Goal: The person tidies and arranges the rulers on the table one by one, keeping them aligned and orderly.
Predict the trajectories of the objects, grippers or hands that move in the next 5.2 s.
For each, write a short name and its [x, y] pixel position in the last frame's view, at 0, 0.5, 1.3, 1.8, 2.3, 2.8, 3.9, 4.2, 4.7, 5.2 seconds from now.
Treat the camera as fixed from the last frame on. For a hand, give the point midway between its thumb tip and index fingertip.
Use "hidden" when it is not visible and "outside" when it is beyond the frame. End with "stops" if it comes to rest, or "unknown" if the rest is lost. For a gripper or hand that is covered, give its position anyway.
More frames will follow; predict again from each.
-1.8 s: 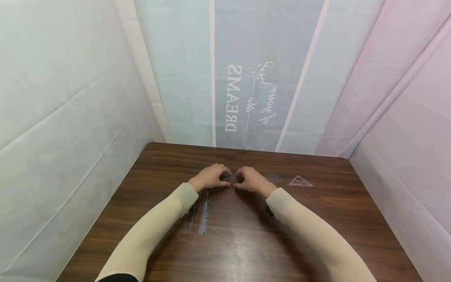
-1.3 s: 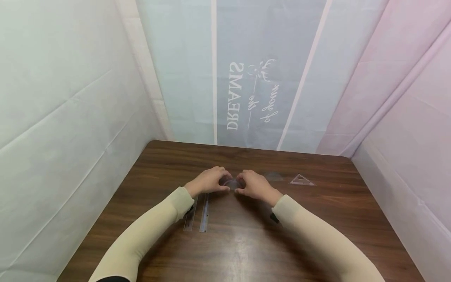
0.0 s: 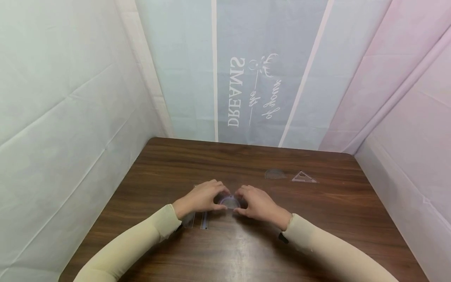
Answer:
clear bluish protractor: [230, 202] [230, 208] [229, 215] [229, 219] [229, 221] stops
left hand: [231, 204] [230, 209] [230, 216] [230, 220] [230, 223] [230, 224] [229, 224] [229, 224] [231, 224] [237, 213]
right hand: [238, 207] [238, 212] [237, 220] [238, 224] [237, 226] [237, 226] [237, 227] [237, 227] [236, 227] [241, 219]

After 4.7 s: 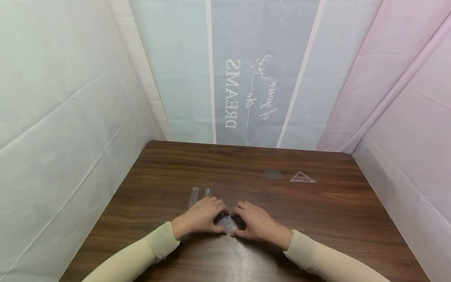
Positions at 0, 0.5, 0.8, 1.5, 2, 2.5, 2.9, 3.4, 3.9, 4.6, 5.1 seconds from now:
left hand: [230, 225] [236, 214] [241, 204] [255, 189] [262, 183] [263, 180] [266, 178] [270, 175] [274, 177] stops
right hand: [235, 229] [239, 220] [246, 211] [263, 191] [271, 184] [276, 178] stops

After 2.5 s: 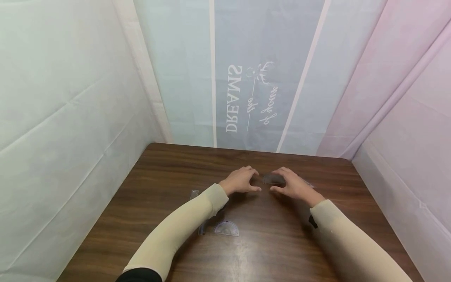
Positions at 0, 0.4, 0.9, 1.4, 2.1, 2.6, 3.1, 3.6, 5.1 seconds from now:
left hand: [263, 184] [266, 181] [270, 179] stops

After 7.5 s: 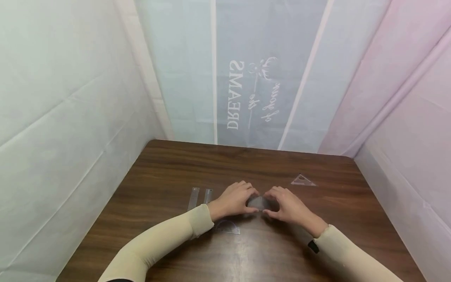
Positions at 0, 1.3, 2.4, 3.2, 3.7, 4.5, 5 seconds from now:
clear colorless protractor: [261, 204] [257, 223] [257, 226] stops
left hand: [262, 205] [259, 225] [258, 227] [257, 228] [258, 228] [261, 226] [263, 213]
right hand: [268, 207] [264, 228] [264, 230] [264, 230] [264, 230] [265, 226] [273, 216]

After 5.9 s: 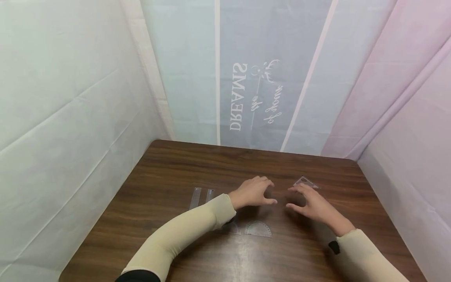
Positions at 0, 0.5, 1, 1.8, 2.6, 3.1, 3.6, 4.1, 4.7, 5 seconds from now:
left hand: [279, 196] [285, 189] [293, 191] [298, 188] [301, 189] [300, 188] [299, 187] [299, 186] [297, 185] [293, 183]
right hand: [293, 199] [304, 193] [313, 189] [315, 188] [315, 187] [314, 187] [314, 188] [314, 189] [311, 188] [307, 186]

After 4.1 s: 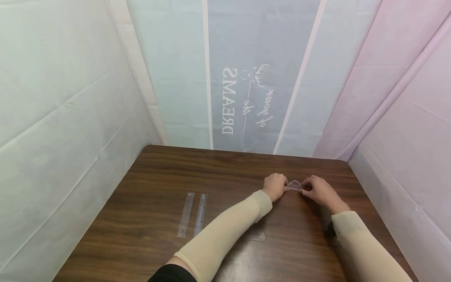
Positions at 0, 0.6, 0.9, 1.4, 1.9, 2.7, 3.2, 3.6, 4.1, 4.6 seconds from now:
clear pink triangle ruler: [295, 186] [292, 186] [289, 185] [282, 185] [281, 190] [283, 202] [285, 214] [286, 221] [287, 230] [287, 235]
left hand: [292, 188] [290, 187] [286, 186] [280, 186] [279, 191] [282, 203] [284, 215] [284, 224] [284, 231] [285, 236]
right hand: [306, 191] [304, 190] [299, 189] [294, 190] [293, 194] [296, 206] [299, 218] [299, 226] [300, 235] [300, 240]

